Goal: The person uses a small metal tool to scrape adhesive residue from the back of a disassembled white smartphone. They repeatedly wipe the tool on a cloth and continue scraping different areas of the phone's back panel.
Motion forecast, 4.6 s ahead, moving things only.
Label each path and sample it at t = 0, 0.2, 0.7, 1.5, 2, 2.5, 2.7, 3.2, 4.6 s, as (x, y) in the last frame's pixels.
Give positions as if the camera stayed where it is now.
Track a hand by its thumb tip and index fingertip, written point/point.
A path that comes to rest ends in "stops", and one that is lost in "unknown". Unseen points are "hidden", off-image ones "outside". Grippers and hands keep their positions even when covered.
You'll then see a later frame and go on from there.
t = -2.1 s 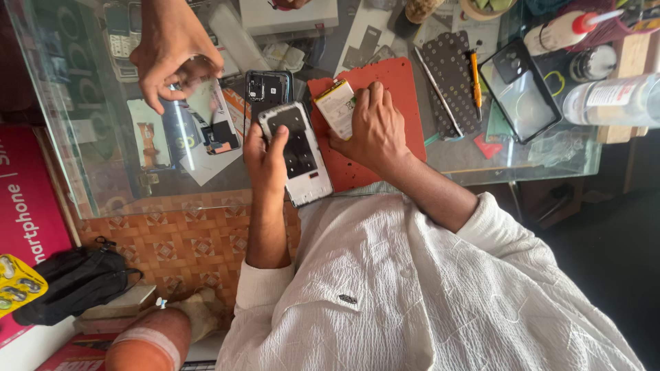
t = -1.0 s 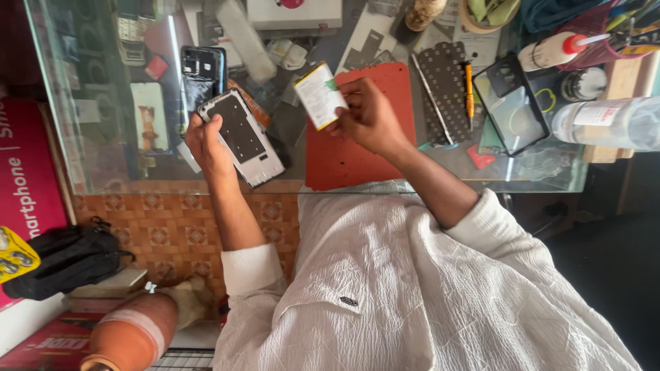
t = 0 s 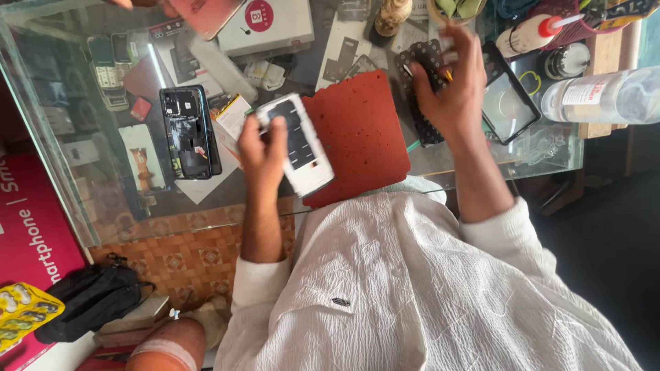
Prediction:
white disassembled smartphone panel: (295, 144) (324, 134) (335, 135) (334, 135) (334, 135) (322, 120) (322, 120) (322, 121) (330, 131)
stained beige squeeze bottle with nozzle: (393, 15) (393, 15) (396, 110) (387, 113) (400, 156) (406, 192) (399, 191) (407, 184) (410, 35)
left hand: (277, 122)/(276, 128) (315, 107)/(304, 113) (329, 109)/(324, 95) (328, 109)/(322, 89) (329, 109)/(323, 90) (312, 106)/(296, 83) (310, 108)/(293, 86) (312, 108)/(295, 87) (325, 120)/(296, 87)
right hand: (417, 68)/(446, 33) (381, 33)/outside (389, 121)/(399, 92) (382, 126)/(387, 94) (396, 165)/(400, 138) (402, 204)/(404, 175) (396, 203)/(397, 174) (402, 196)/(405, 168) (402, 45)/(430, 21)

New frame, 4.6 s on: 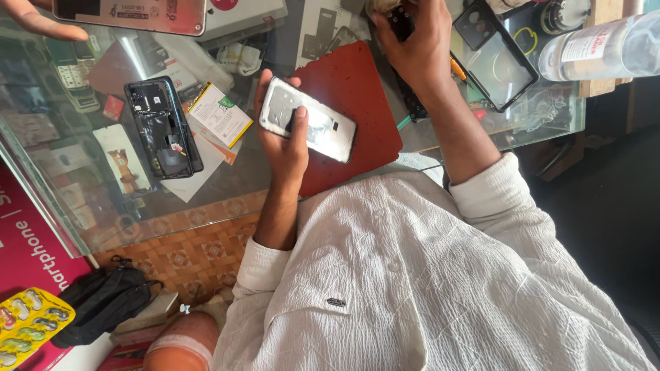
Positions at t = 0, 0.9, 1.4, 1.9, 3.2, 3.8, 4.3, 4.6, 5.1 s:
white disassembled smartphone panel: (308, 120) (334, 152) (294, 150) (317, 158) (314, 139) (316, 133) (317, 131) stops
small dark metal scraping tool: hidden hidden hidden hidden hidden (371, 102) (355, 97) (353, 101) (351, 92)
left hand: (302, 109)/(266, 74) (337, 147)/(314, 115) (285, 145)/(237, 110) (313, 153)/(268, 112) (304, 113)/(303, 105) (311, 105)/(305, 98) stops
right hand: (379, 18)/outside (370, 123)/(374, 115) (407, 81)/(418, 88) (374, 135)/(377, 134) outside (359, 100)/(347, 89) (328, 91)/(327, 83) (328, 94)/(324, 89) (326, 87)/(328, 79)

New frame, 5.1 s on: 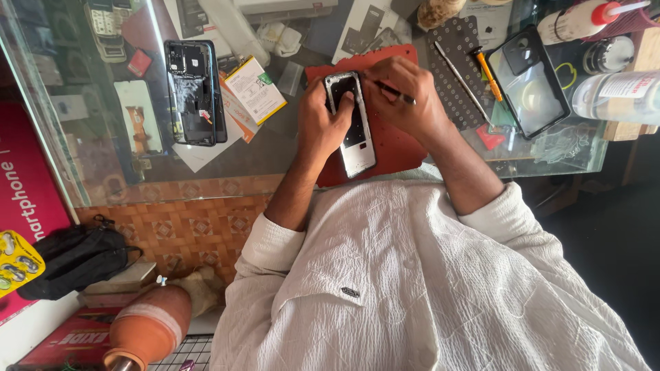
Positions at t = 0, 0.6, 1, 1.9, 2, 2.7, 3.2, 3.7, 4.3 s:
small dark metal scraping tool: (394, 92) (402, 121) (408, 165) (402, 114) (396, 83) (402, 64) (395, 67) stops
right hand: (369, 82)/(373, 75) (379, 122)/(380, 122) (387, 165)/(389, 163) (377, 112)/(381, 113) (371, 84)/(375, 83) (373, 74)/(379, 70) (364, 74)/(368, 73) (368, 74)/(367, 76) (368, 71)/(371, 70)

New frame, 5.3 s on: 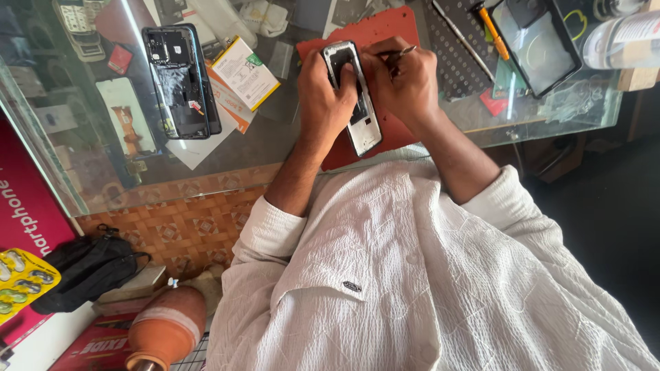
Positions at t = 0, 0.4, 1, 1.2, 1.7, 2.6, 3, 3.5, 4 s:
white disassembled smartphone panel: (353, 98) (355, 96) (352, 97) (351, 92) (356, 77) (356, 80) (347, 85) (340, 83) (341, 80)
small dark metal scraping tool: (395, 55) (386, 65) (405, 45) (424, 31) (428, 28) (413, 30) (397, 26) (384, 39) (398, 106)
left hand: (349, 66)/(340, 59) (352, 64)/(344, 61) (350, 65)/(345, 55) (351, 60)/(342, 47) (356, 46)/(349, 31) (359, 47)/(356, 34) (343, 53)/(340, 37) (334, 51)/(329, 34) (335, 49)/(331, 45)
right hand: (373, 55)/(374, 52) (371, 63)/(375, 62) (390, 53)/(394, 49) (390, 43)/(400, 39) (409, 46)/(419, 31) (390, 30)/(397, 28) (372, 30)/(378, 26) (371, 41)/(372, 42) (386, 99)/(382, 99)

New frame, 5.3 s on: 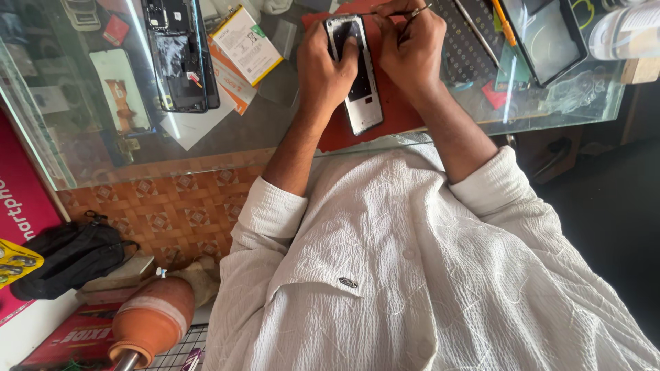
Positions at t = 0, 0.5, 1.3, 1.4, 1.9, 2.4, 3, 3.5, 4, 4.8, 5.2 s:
right hand: (385, 14)/(386, 14) (385, 17)/(386, 17) (380, 17)/(383, 18) (384, 20)/(386, 20) (384, 17)/(389, 17) (385, 17)/(388, 17) (384, 17)/(387, 16) (380, 18)/(385, 18) (381, 18)/(388, 19) (389, 16)/(388, 14) (392, 29)/(393, 26)

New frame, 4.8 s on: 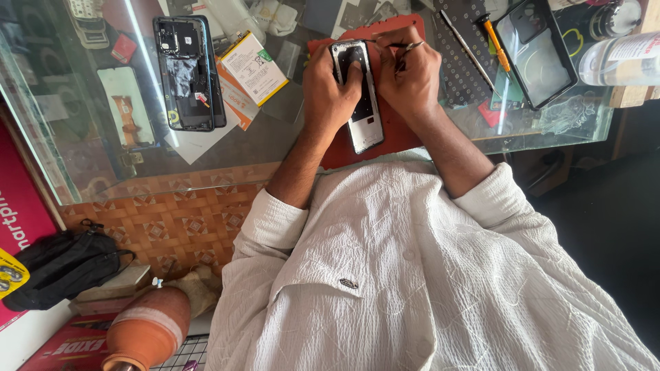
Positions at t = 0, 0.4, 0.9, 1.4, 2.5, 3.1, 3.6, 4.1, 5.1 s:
white disassembled smartphone panel: (357, 96) (357, 94) (357, 94) (354, 92) (354, 95) (353, 94) (349, 133) (350, 145) (348, 146)
small dark metal scraping tool: (399, 44) (400, 52) (405, 82) (409, 102) (397, 38) (415, 136) (417, 127) (420, 138) (418, 153)
left hand: (354, 65)/(351, 57) (354, 62)/(351, 51) (354, 61)/(349, 55) (352, 61)/(348, 54) (352, 62)/(346, 59) (349, 59)/(348, 47) (345, 132)/(318, 108) (350, 143)/(337, 122) (348, 142)/(337, 122)
right hand: (386, 45)/(385, 43) (389, 55)/(390, 53) (394, 80)/(392, 79) (398, 96)/(394, 95) (379, 40)/(380, 41) (404, 131)/(399, 134) (408, 127)/(403, 124) (405, 133)/(399, 133) (405, 145)/(402, 147)

